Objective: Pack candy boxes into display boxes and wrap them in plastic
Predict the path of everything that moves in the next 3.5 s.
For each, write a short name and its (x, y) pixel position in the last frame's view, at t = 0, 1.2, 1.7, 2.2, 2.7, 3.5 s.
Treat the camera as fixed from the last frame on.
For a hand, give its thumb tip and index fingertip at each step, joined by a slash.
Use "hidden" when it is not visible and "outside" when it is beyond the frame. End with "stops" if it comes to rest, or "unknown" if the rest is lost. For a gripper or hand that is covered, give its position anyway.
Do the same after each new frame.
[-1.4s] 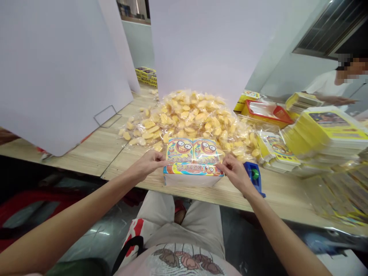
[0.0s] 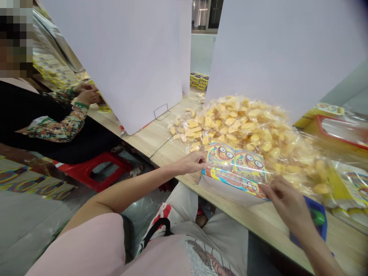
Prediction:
left hand: (208, 166)/(200, 166) (210, 165)/(205, 166) (210, 158)/(204, 158) (209, 163)/(200, 162) stops
right hand: (263, 185)/(273, 198) (270, 179)/(267, 191) (268, 178)/(264, 190) (265, 182)/(277, 200) (263, 183)/(271, 198) (263, 181)/(270, 195)

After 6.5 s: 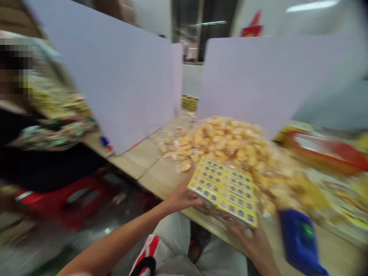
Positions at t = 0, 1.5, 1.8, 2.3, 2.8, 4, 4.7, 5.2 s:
left hand: (204, 203)/(204, 176) (214, 159)/(211, 162) (214, 155)/(212, 160) (201, 191)/(207, 194) (184, 220)/(189, 213) outside outside outside

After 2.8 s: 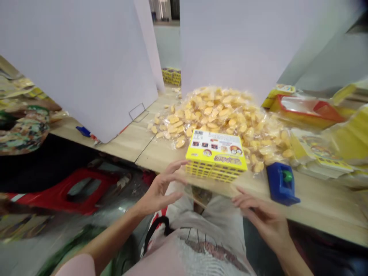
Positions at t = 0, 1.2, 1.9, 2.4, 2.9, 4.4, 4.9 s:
left hand: (182, 187)/(186, 181) (181, 254)/(187, 252) (180, 237)/(184, 240) (181, 238)/(183, 240) (180, 238)/(183, 238) (188, 179)/(187, 179) (197, 144)/(195, 149)
right hand: (243, 209)/(241, 209) (186, 246)/(185, 255) outside outside/(255, 261) (248, 260)/(249, 257) (260, 190)/(260, 192) (241, 152)/(243, 156)

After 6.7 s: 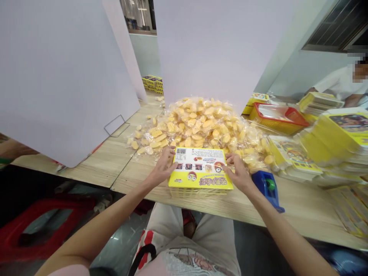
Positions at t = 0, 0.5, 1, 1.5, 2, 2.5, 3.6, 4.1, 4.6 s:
plastic-wrapped stack of yellow candy boxes: (200, 170) (201, 172) (202, 193) (202, 193) (202, 188) (220, 198) (244, 226) (246, 238) (255, 240)
left hand: (178, 160)/(177, 156) (182, 193)/(181, 177) (171, 168)/(173, 165) (149, 187)/(148, 175) unknown
right hand: (224, 163)/(228, 163) (222, 196)/(221, 185) (238, 177)/(231, 180) (240, 220)/(242, 194) (233, 205)/(221, 193) (251, 225)/(241, 209) (279, 275)/(263, 252) outside/(266, 255) outside/(276, 254)

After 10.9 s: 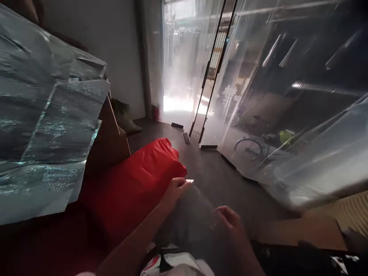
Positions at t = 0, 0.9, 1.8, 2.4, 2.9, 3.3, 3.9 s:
empty clear plastic bag: (190, 219) (197, 114) (199, 100) (187, 106) (186, 110) (193, 125) (196, 163)
left hand: (193, 184)/(184, 193) (200, 104)/(198, 109) (201, 90)/(201, 89) (189, 98)/(188, 99) (194, 106)/(193, 106) (202, 122)/(201, 124) (199, 171)/(200, 172)
right hand: (216, 212)/(217, 216) (198, 108)/(200, 112) (205, 89)/(206, 90) (199, 97)/(202, 96) (191, 108)/(192, 109) (197, 127)/(195, 129) (195, 171)/(193, 174)

